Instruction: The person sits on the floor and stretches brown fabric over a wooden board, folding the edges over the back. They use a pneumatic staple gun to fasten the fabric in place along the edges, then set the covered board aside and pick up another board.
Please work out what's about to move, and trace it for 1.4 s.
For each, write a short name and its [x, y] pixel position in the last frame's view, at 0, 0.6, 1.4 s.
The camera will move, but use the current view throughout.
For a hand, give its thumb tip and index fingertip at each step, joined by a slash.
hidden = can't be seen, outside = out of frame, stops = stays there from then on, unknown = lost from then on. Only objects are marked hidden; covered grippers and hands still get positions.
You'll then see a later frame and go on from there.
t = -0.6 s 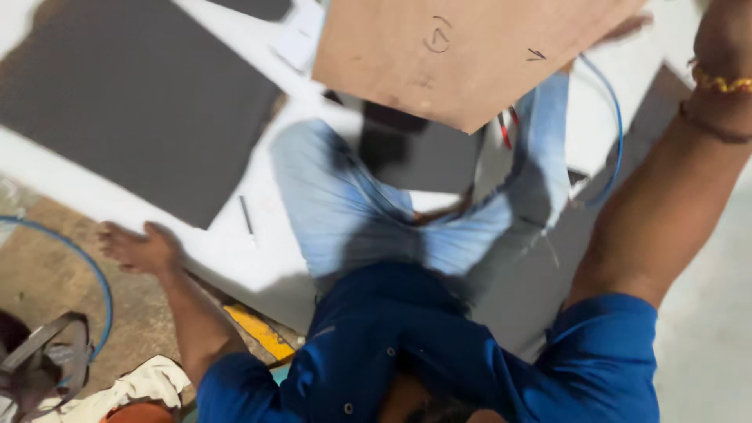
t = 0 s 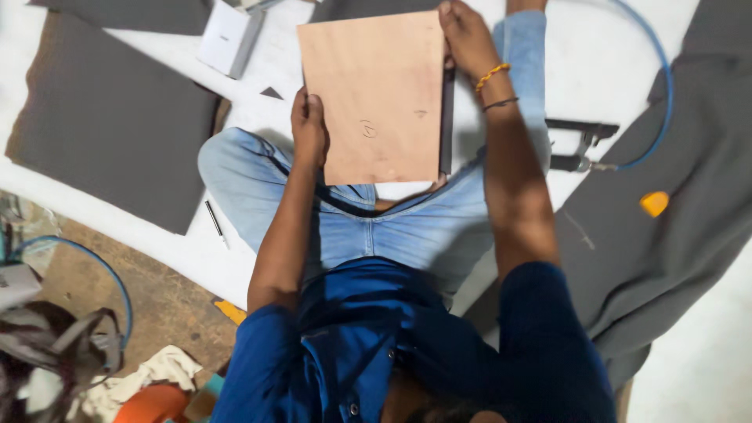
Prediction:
square wooden board: [376, 99] [371, 80] [382, 86]
left hand: [315, 82]/[318, 68] [332, 55]/[335, 64] [340, 64]/[334, 71]
right hand: outside/[432, 13] [400, 109]/[428, 92] [405, 109]/[426, 91]

